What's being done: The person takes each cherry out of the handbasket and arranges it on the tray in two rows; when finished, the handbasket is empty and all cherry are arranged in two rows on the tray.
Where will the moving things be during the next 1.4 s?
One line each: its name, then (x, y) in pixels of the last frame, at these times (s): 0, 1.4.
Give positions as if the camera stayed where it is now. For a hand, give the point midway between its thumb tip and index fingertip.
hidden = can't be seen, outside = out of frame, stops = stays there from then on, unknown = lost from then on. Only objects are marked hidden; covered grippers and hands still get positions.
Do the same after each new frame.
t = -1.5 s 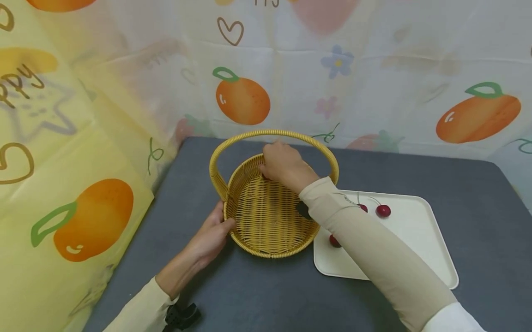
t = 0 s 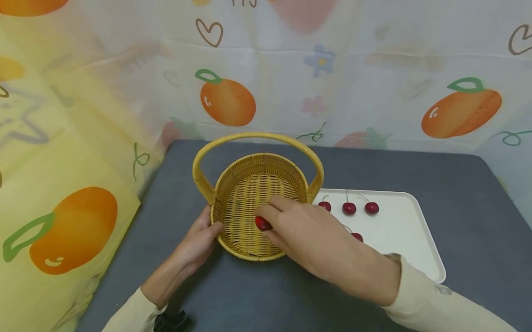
dark red cherry: (263, 223) (378, 239)
right hand: (258, 228) (371, 245)

